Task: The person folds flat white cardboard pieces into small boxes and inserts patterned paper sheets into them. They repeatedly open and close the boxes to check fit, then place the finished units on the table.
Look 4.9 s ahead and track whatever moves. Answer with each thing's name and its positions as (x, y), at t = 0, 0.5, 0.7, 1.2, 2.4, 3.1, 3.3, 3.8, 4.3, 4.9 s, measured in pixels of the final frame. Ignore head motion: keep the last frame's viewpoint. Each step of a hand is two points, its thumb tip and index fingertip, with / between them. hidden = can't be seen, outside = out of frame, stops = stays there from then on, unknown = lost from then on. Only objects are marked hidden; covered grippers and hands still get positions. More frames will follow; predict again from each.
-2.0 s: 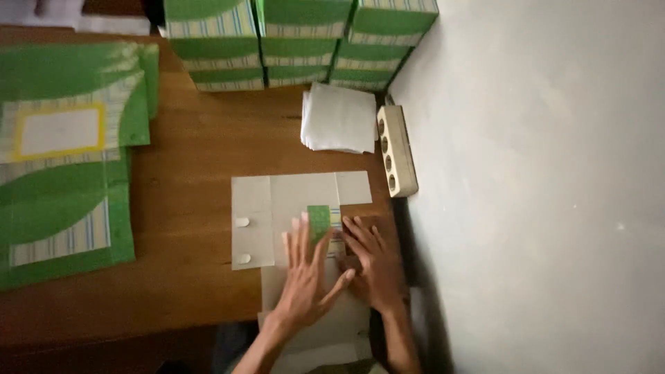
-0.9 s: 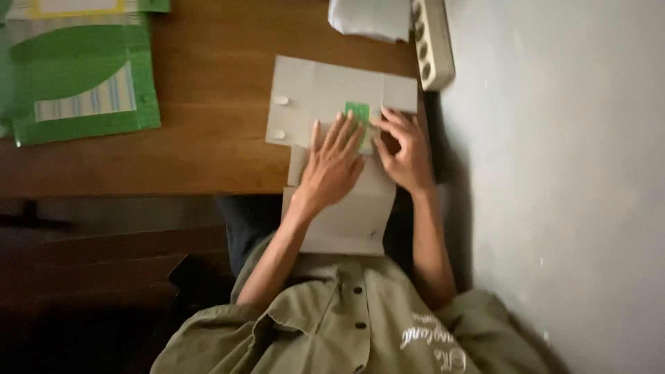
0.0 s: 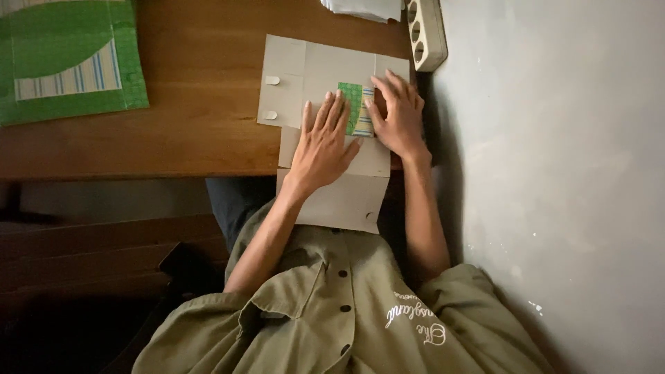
left hand: (359, 142)/(348, 105) (359, 144)/(348, 107) (361, 143)/(349, 106) (362, 144)/(351, 107) (327, 149)/(318, 100) (310, 74)/(304, 33) (317, 106)/(304, 44) (320, 103)/(304, 42) (311, 78)/(300, 36) (317, 114)/(311, 48)
right hand: (366, 101)/(372, 79) (359, 138)/(367, 89) (365, 111)/(371, 86) (367, 106)/(373, 81) (344, 120)/(338, 93) (333, 124)/(332, 97) stops

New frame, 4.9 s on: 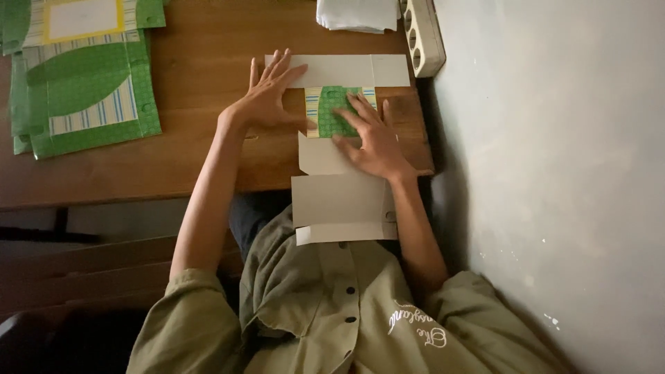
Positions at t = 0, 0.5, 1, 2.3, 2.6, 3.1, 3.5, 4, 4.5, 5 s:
green patterned cardboard box blank: (341, 145) (343, 147) (355, 128) (338, 142) stops
left hand: (314, 129)/(306, 66) (305, 106)/(313, 90) (197, 37)/(250, 19) (293, 88)/(304, 51) (332, 95)/(325, 59) (341, 118)/(340, 90) stops
right hand: (332, 138)/(332, 111) (329, 129)/(337, 119) (399, 78)/(389, 71) (373, 113)/(373, 104) (358, 125)/(354, 114) (365, 108)/(384, 78) (368, 85)/(385, 64) (369, 123)/(375, 95) (367, 119)/(374, 99) (370, 110)/(379, 96)

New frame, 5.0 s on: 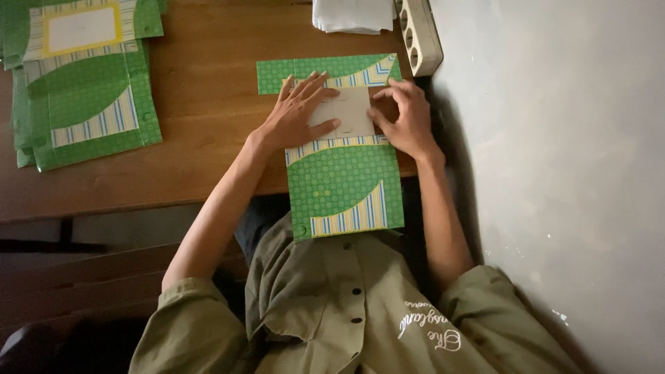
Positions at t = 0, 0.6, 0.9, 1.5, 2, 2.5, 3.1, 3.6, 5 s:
left hand: (338, 122)/(338, 92) (338, 125)/(336, 94) (333, 124)/(331, 94) (321, 121)/(321, 89) (316, 152)/(301, 86) (292, 102)/(274, 71) (305, 134)/(271, 70) (303, 108)/(266, 67) (306, 112)/(270, 69)
right hand: (369, 112)/(377, 99) (369, 116)/(374, 99) (369, 115)/(374, 99) (325, 138)/(326, 110) stops

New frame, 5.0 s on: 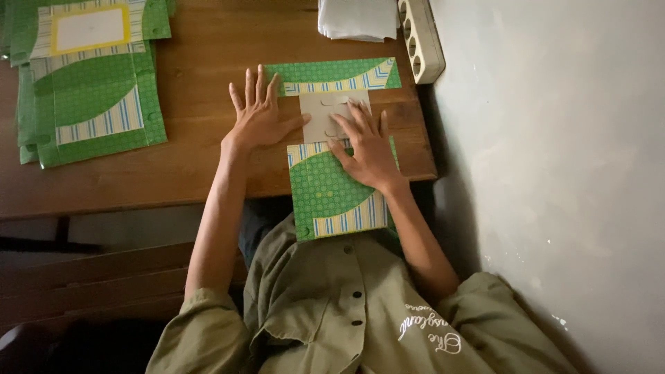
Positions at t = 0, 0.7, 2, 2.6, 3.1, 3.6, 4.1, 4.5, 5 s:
green patterned cardboard box blank: (338, 146) (338, 146) (346, 162) (336, 163) (318, 134) (317, 170) (315, 161) (306, 122) (299, 138)
left hand: (310, 116)/(275, 73) (326, 155)/(314, 91) (275, 141)/(296, 125) (285, 222)/(298, 158) (236, 139)/(233, 136) (244, 165)/(209, 109) (245, 165)/(215, 97) (255, 80)/(235, 117) (263, 179)/(236, 169)
right hand: (330, 142)/(330, 115) (329, 143)/(331, 115) (402, 116)/(398, 103) (398, 101)/(394, 96) (400, 80)/(410, 83) (373, 123)/(379, 122) (372, 115)/(375, 115) (367, 118)/(369, 117) (376, 118)/(377, 116)

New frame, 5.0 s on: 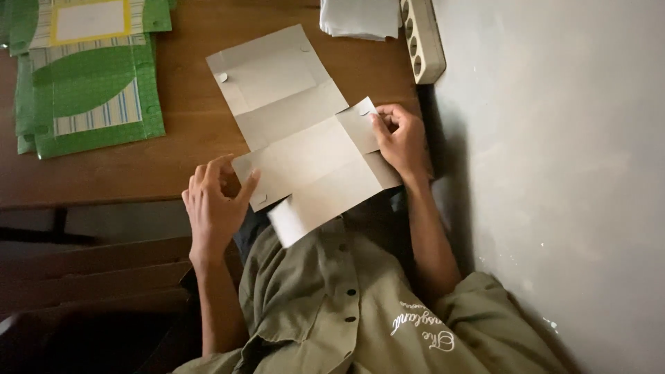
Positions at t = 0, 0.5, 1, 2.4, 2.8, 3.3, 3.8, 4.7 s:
green patterned cardboard box blank: (296, 135) (304, 127) (306, 119) (306, 131) (312, 123) (310, 126) (311, 130) (309, 139)
left hand: (258, 175)/(232, 165) (303, 155)/(288, 125) (340, 179)/(333, 149) (283, 192)/(291, 155) (322, 162)/(290, 103) (296, 149)/(293, 118) (315, 168)/(309, 137) (350, 234)/(340, 171)
right hand: (374, 117)/(375, 115) (378, 113)/(376, 129) (346, 154)/(343, 137) (374, 113)/(373, 121) (373, 112)/(378, 121) (374, 112)/(377, 121) (415, 114)/(412, 102) (398, 158)/(414, 129)

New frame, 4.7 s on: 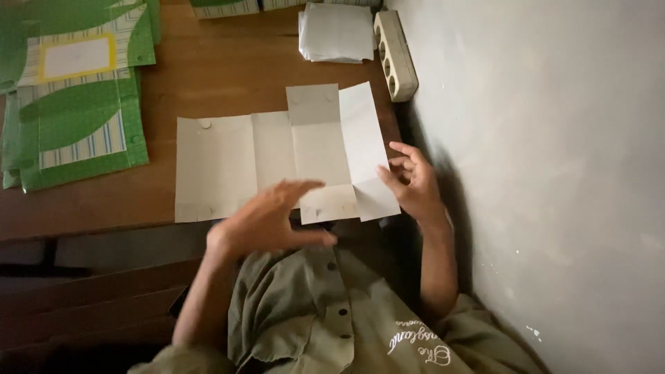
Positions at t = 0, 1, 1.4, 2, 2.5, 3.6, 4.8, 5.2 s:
green patterned cardboard box blank: (291, 158) (276, 156) (269, 155) (271, 148) (267, 146) (266, 146) (258, 155) (259, 155)
left hand: (333, 248)/(322, 187) (315, 160)/(298, 105) (321, 182)/(311, 128) (314, 178)/(310, 122) (307, 179)/(310, 122) (314, 163)/(312, 122) (275, 216)/(268, 174) (271, 207)/(269, 174)
right hand: (380, 171)/(394, 143) (331, 167)/(329, 150) (333, 157)/(344, 123) (330, 117)/(340, 85) (333, 117)/(341, 87) (331, 106)/(336, 93) (341, 150)/(306, 150) (332, 158)/(292, 160)

